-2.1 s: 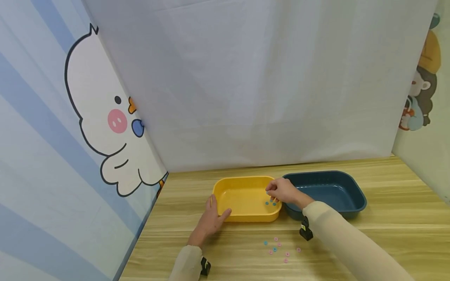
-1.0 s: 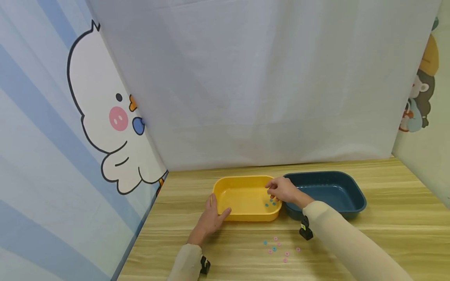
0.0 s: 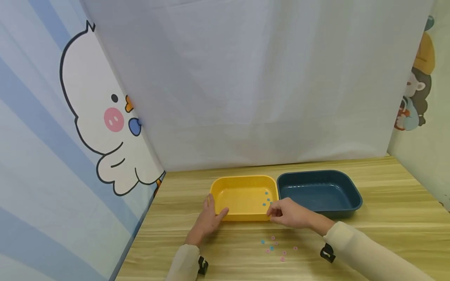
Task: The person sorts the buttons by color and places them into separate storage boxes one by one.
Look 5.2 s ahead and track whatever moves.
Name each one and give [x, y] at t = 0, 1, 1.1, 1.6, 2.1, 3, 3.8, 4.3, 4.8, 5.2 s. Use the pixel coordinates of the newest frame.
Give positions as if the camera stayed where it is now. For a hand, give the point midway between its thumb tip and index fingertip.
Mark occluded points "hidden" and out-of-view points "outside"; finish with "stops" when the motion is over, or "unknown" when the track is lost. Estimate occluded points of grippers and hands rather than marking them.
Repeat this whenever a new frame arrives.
small blue button: [271, 247] [271, 247] [271, 247] [271, 247] [272, 250] [270, 249] [271, 242] [271, 232] [269, 219] [268, 211]
right hand: [264, 214] [266, 241] [265, 241] [264, 243] [266, 243] [265, 243] [268, 238] [266, 227] [264, 215] [263, 207]

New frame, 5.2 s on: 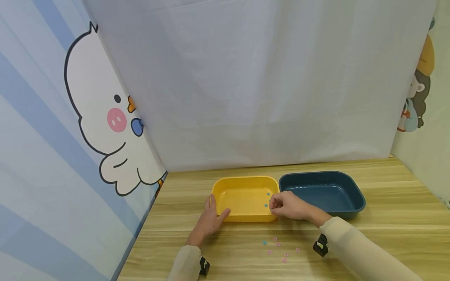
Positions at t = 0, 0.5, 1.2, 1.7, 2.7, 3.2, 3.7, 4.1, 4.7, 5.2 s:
small blue button: [271, 211] [270, 204] [268, 199] [267, 195] [260, 201] stops
right hand: [266, 207] [265, 201] [263, 195] [262, 192] [260, 187] [261, 190] [259, 204] [258, 218] [258, 232] [258, 237]

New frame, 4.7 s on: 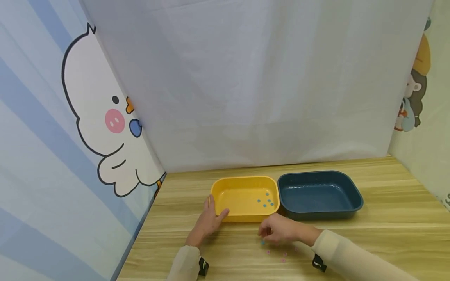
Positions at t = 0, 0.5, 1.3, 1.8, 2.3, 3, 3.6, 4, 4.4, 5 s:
small blue button: [264, 243] [264, 243] [264, 243] [263, 243] [264, 243] [264, 237] [267, 225] [267, 214] [266, 206] [265, 203]
right hand: [257, 232] [257, 237] [257, 238] [258, 237] [260, 237] [261, 232] [262, 222] [262, 211] [261, 202] [261, 198]

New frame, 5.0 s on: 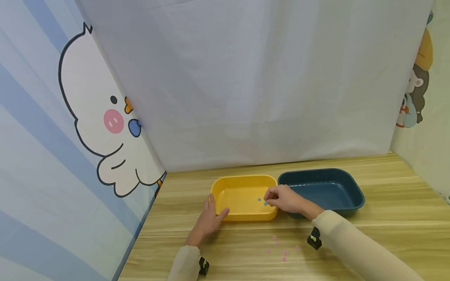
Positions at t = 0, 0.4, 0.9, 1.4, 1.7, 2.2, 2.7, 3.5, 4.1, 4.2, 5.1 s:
small blue button: [266, 202] [265, 198] [264, 195] [263, 193] [263, 192] [266, 200] stops
right hand: [261, 197] [260, 195] [259, 191] [259, 189] [258, 188] [258, 187] [261, 189] [296, 185] [325, 182] [329, 182] [336, 184]

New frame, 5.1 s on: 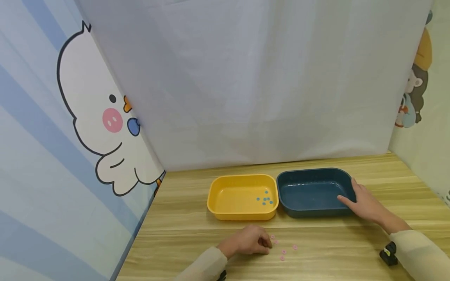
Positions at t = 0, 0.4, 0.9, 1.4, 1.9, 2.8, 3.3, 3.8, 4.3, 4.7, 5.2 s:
small pink button: [269, 251] [269, 250] [269, 250] [273, 241] [277, 225] [285, 203] [293, 198] [292, 194] [290, 206] hidden hidden
left hand: [265, 244] [264, 244] [263, 244] [266, 236] [272, 220] [279, 199] [287, 195] [285, 192] [284, 189] [283, 197] [276, 227]

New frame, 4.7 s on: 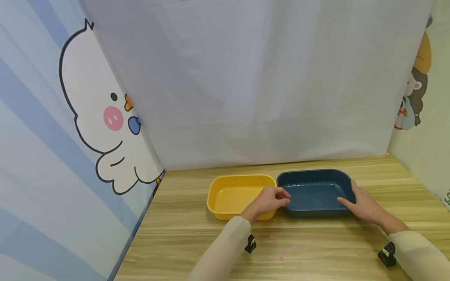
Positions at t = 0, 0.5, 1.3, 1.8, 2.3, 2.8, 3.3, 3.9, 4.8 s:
small pink button: [272, 237] [273, 237] [273, 237] [273, 237] [272, 238] [274, 232] [278, 221] [282, 202] [286, 192]
left hand: [283, 197] [276, 227] [268, 231] [267, 233] [266, 233] [267, 227] [271, 217] [275, 199] [280, 189]

